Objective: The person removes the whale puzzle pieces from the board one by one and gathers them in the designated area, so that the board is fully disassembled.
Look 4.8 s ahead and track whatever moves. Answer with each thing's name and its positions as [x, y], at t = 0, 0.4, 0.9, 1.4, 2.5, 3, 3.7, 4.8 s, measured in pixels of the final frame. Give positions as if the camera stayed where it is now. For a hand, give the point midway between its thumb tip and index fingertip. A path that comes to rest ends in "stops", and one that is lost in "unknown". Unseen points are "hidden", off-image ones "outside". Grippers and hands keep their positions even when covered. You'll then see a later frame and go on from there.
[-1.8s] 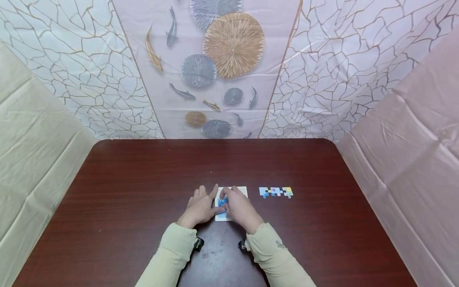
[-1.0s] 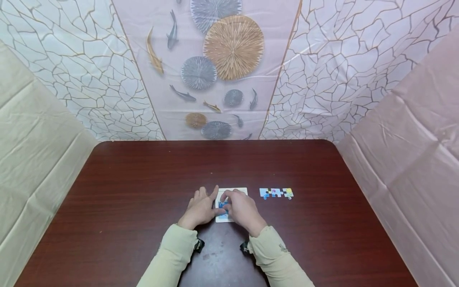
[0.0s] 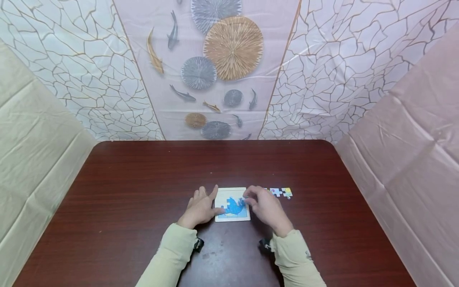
blue puzzle edge piece with pale side: [242, 203] [268, 202] [265, 203] stops
right hand: [249, 198] [274, 198] [272, 200] stops

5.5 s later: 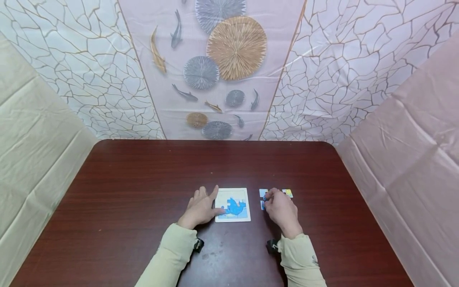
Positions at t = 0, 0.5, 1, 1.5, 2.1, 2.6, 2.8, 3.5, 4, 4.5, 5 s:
blue whale-body puzzle piece: [232, 204] [232, 204] [232, 204] [231, 203] [232, 203] [232, 203] [232, 203] [232, 203] [233, 202] [240, 200] [278, 197]
right hand: [269, 199] [252, 194] [238, 199] [233, 201] [233, 201] [236, 200] [236, 200] [233, 199] [235, 200] [244, 195] [283, 193]

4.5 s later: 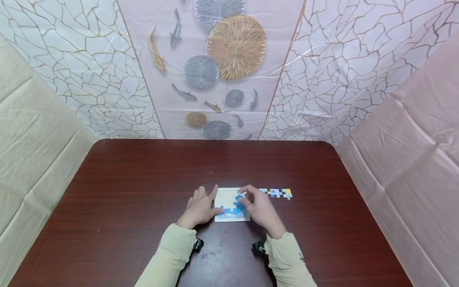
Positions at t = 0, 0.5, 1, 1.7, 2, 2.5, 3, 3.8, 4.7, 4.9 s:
blue whale-body puzzle piece: [240, 199] [277, 197] [278, 203] stops
right hand: [244, 195] [282, 193] [283, 198] stops

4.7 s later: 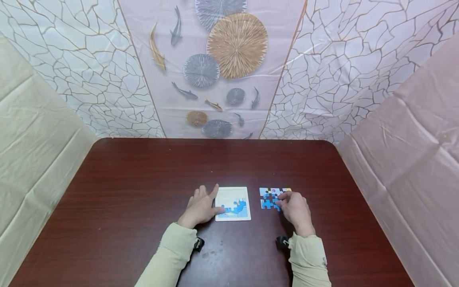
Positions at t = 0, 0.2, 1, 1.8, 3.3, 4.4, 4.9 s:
right hand: [283, 200] [282, 200] [262, 191] [238, 198] [244, 201] [245, 201] [247, 198]

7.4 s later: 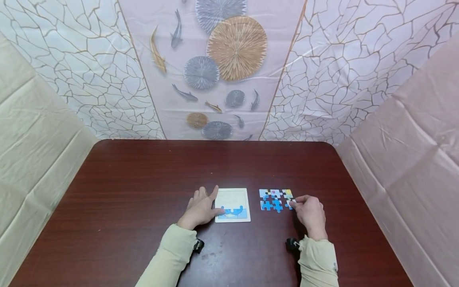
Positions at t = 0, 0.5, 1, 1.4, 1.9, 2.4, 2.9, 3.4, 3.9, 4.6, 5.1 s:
right hand: [297, 202] [297, 203] [297, 202] [297, 202] [297, 202] [297, 199] [276, 191] [237, 201] [228, 206] [227, 209] [229, 210]

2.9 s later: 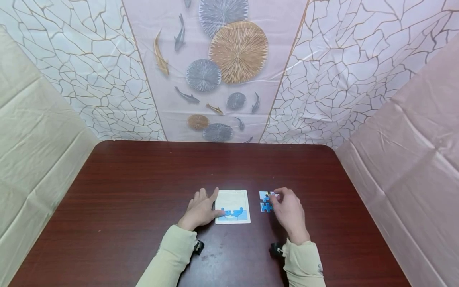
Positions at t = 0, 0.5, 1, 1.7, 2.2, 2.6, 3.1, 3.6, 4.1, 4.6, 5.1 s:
blue puzzle corner piece: [222, 217] [222, 217] [222, 217] [224, 214] [223, 214] [223, 213] [223, 213] [227, 211] [247, 205] [272, 208] [270, 221]
right hand: [276, 193] [237, 202] [228, 207] [227, 210] [229, 211] [231, 211] [228, 210] [232, 205] [253, 199] [277, 204] [273, 215]

